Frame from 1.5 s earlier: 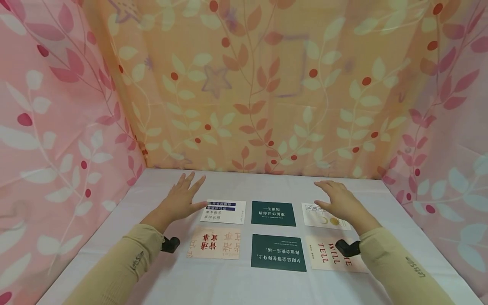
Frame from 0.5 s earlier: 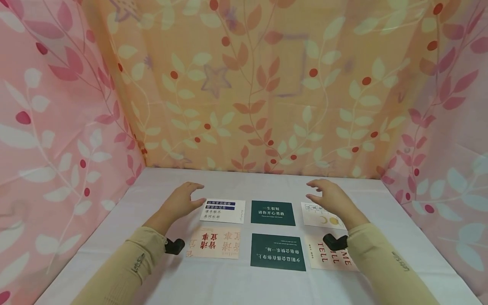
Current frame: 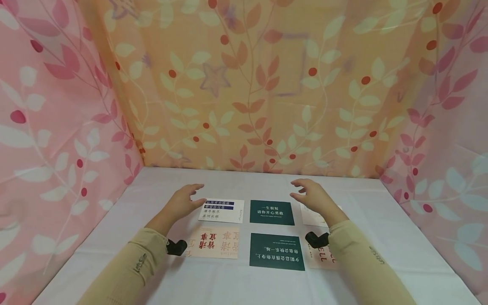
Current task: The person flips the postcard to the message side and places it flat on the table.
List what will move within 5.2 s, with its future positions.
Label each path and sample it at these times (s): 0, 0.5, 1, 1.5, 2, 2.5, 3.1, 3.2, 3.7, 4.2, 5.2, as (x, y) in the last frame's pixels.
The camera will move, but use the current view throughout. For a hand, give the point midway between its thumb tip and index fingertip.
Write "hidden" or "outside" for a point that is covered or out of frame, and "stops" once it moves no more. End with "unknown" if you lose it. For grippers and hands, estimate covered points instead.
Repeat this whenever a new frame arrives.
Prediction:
left hand: (203, 193) (202, 193) (203, 195) (205, 196) (201, 198) (201, 200) stops
right hand: (291, 191) (270, 191) (257, 197) (249, 202) (245, 204) (242, 207) stops

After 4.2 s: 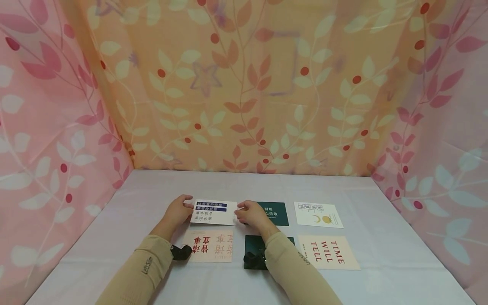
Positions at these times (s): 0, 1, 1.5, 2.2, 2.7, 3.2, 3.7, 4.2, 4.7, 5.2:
white postcard with blue stripes: (214, 213) (215, 210) (217, 209) (219, 207) stops
right hand: (234, 210) (236, 210) (237, 210) (239, 207) stops

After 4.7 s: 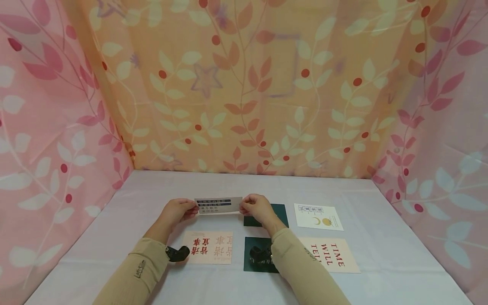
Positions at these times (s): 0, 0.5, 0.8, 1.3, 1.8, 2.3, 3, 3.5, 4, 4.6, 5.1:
white postcard with blue stripes: (220, 205) (219, 207) (219, 207) (218, 207) (219, 207) (217, 207) (217, 210) (217, 211) stops
right hand: (239, 205) (240, 206) (239, 206) (239, 207) (239, 206) (238, 207) (237, 211) (237, 213) stops

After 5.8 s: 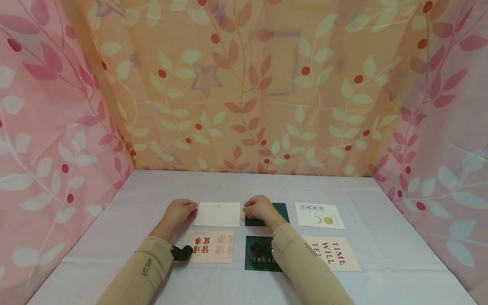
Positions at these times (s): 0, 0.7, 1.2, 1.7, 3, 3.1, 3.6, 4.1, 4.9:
left hand: (195, 208) (205, 205) (214, 203) (221, 202) (239, 205) stops
right hand: (242, 209) (252, 204) (258, 201) (268, 201) (282, 206) stops

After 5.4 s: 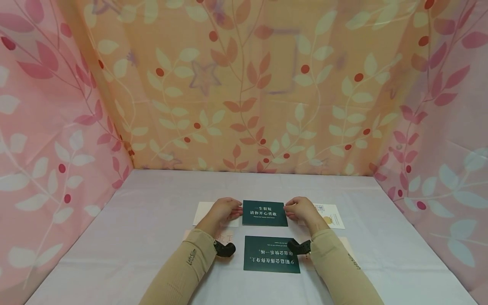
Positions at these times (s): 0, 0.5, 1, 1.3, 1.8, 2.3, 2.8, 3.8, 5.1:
dark green postcard with short white text: (265, 213) (265, 212) (265, 212) (265, 212) (264, 211) (265, 209) (264, 206) (264, 203) (264, 202)

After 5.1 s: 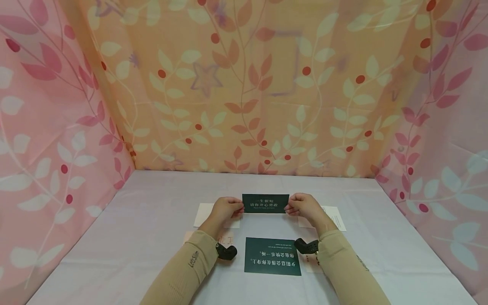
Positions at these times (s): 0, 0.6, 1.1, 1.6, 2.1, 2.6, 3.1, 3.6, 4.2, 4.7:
dark green postcard with short white text: (265, 203) (265, 205) (266, 206) (266, 208) (266, 209) (266, 210) (267, 211) stops
right hand: (288, 203) (287, 204) (286, 207) (285, 208) (285, 210) (286, 210) (287, 212) (287, 214) stops

